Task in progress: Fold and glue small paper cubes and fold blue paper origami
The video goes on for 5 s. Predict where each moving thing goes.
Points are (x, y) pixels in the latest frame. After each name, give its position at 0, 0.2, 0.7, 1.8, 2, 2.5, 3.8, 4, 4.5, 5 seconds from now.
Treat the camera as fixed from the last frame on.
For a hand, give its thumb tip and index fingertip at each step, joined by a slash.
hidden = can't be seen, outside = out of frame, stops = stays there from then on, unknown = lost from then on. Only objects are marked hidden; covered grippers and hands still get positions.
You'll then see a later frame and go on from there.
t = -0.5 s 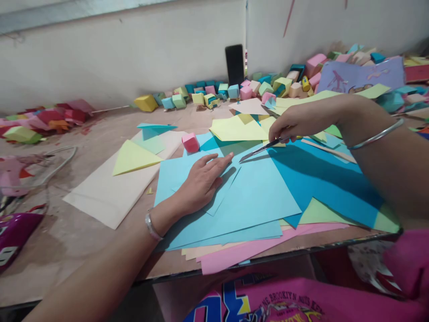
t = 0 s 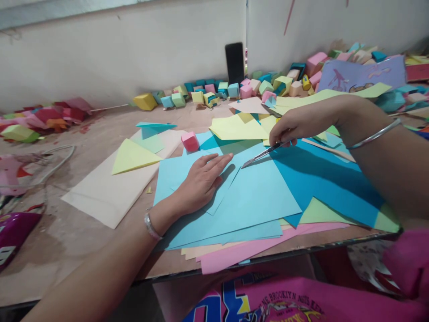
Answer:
small metal scissors: (263, 153) (263, 153) (264, 151) (263, 151) (263, 151) (263, 151) (245, 177) (237, 190) (236, 191) (244, 184)
right hand: (280, 145)/(275, 149) (280, 144)/(276, 148) (278, 144)/(275, 148) (279, 144)/(275, 148) (279, 143)/(275, 146) (280, 142)/(275, 147) (260, 166)/(254, 170) (254, 179)/(251, 180) (248, 182)/(251, 186) (266, 167)/(264, 174)

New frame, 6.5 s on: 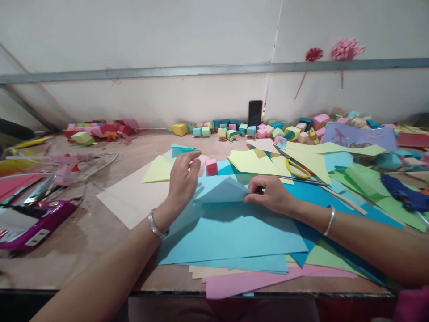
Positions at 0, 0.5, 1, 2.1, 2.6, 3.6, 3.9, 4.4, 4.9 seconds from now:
light blue origami paper square: (225, 191) (235, 190) (253, 162) (233, 196) (236, 196) (241, 195) (247, 204) (252, 205) (254, 186)
left hand: (198, 158)/(202, 155) (208, 164)/(213, 162) (211, 162)/(211, 178) (228, 190)/(231, 173) (237, 195)/(239, 193) (237, 194)/(229, 204) (239, 201)/(227, 212) (244, 203)/(238, 216) (237, 192)/(234, 206)
right hand: (242, 200)/(255, 198) (245, 188)/(262, 195) (277, 161)/(273, 165) (253, 198)/(242, 199) (247, 192)/(251, 192) (244, 189)/(250, 186) (246, 188)/(246, 190) (252, 182)/(253, 189) (262, 163)/(262, 168)

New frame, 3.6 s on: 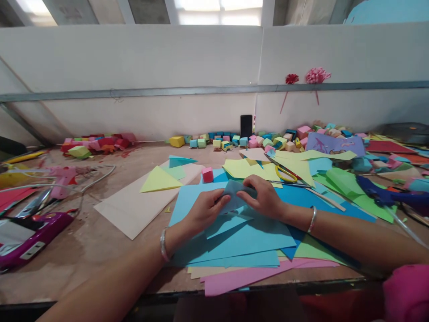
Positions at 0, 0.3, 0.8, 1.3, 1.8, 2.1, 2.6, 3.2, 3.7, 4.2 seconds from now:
light blue origami paper square: (235, 197) (240, 204) (244, 205) (245, 188) (242, 208) (247, 199) (246, 192) (236, 213) (229, 194) (232, 202)
left hand: (231, 197)/(225, 207) (233, 203)/(223, 214) (238, 205)/(234, 218) (232, 195)/(230, 209) (238, 205)/(240, 204) (235, 205)/(232, 215) (227, 194)/(222, 200) (235, 202)/(233, 205) (220, 184)/(217, 187) (224, 198)/(224, 195)
right hand: (238, 192)/(244, 190) (239, 190)/(239, 193) (244, 185)/(245, 191) (253, 168)/(253, 173) (244, 188)/(244, 194) (248, 179)/(248, 184) (252, 170)/(252, 175) (236, 200)/(237, 199) (246, 191)/(249, 196) (250, 201)/(250, 201)

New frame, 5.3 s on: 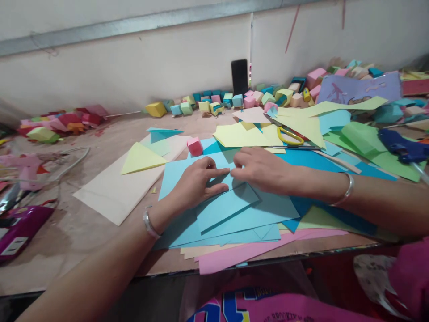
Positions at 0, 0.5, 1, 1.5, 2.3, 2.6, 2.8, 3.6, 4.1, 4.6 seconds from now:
light blue origami paper square: (227, 179) (234, 179) (228, 183) (215, 188) (211, 182) (215, 178) (219, 174) (213, 163) (213, 143) (219, 160)
left hand: (227, 187)/(230, 172) (227, 189)/(230, 171) (221, 198)/(228, 174) (208, 210)/(225, 181) (205, 201)/(217, 180) (208, 197)/(218, 167) (211, 183)/(213, 156) (204, 156)/(201, 144) (191, 149)/(185, 142) (213, 163)/(215, 155)
right hand: (241, 175)/(241, 176) (266, 190)/(269, 194) (249, 193)/(254, 198) (235, 200)/(230, 199) (248, 156)/(244, 161) (231, 178)/(232, 165) (236, 178)/(234, 174) (234, 172)/(228, 161) (239, 148)/(245, 147) (232, 161)/(232, 155)

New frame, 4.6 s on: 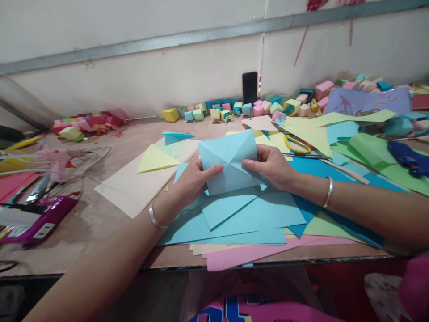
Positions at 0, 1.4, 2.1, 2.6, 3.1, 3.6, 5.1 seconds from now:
light blue origami paper square: (229, 163) (228, 162) (229, 172) (232, 176) (232, 179) (231, 180) (239, 183)
left hand: (224, 165)/(225, 158) (218, 160)/(215, 146) (217, 166)/(217, 161) (217, 171)/(216, 169) (215, 178)/(219, 179) (213, 179)/(220, 182) (238, 188)/(228, 178)
right hand: (241, 165)/(242, 159) (247, 161)/(246, 165) (247, 159)/(247, 165) (249, 162)/(248, 166) (247, 167)/(247, 169) (245, 169)/(246, 168) (246, 169)/(246, 175)

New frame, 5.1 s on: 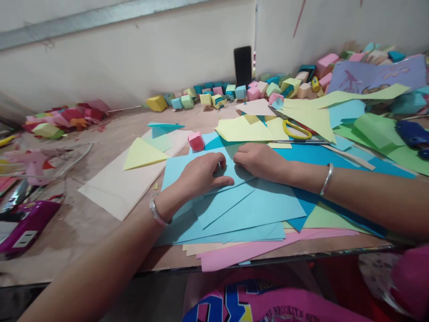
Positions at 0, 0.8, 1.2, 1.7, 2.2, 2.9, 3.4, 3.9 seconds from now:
light blue origami paper square: (233, 176) (230, 181) (230, 182) (235, 175) (225, 178) (225, 176) (219, 177) (216, 189)
left hand: (232, 182)/(221, 171) (234, 193)/(224, 173) (234, 195)/(222, 173) (233, 195)/(224, 172) (212, 201)/(200, 179) (206, 203)/(197, 180) (209, 153)/(194, 163) (209, 163)/(229, 150)
right hand: (240, 160)/(241, 167) (237, 174)/(236, 183) (241, 186)/(248, 186) (265, 171)/(272, 180) (251, 184)/(254, 187) (265, 191)/(268, 199) (239, 172)/(227, 162) (243, 173)/(236, 181)

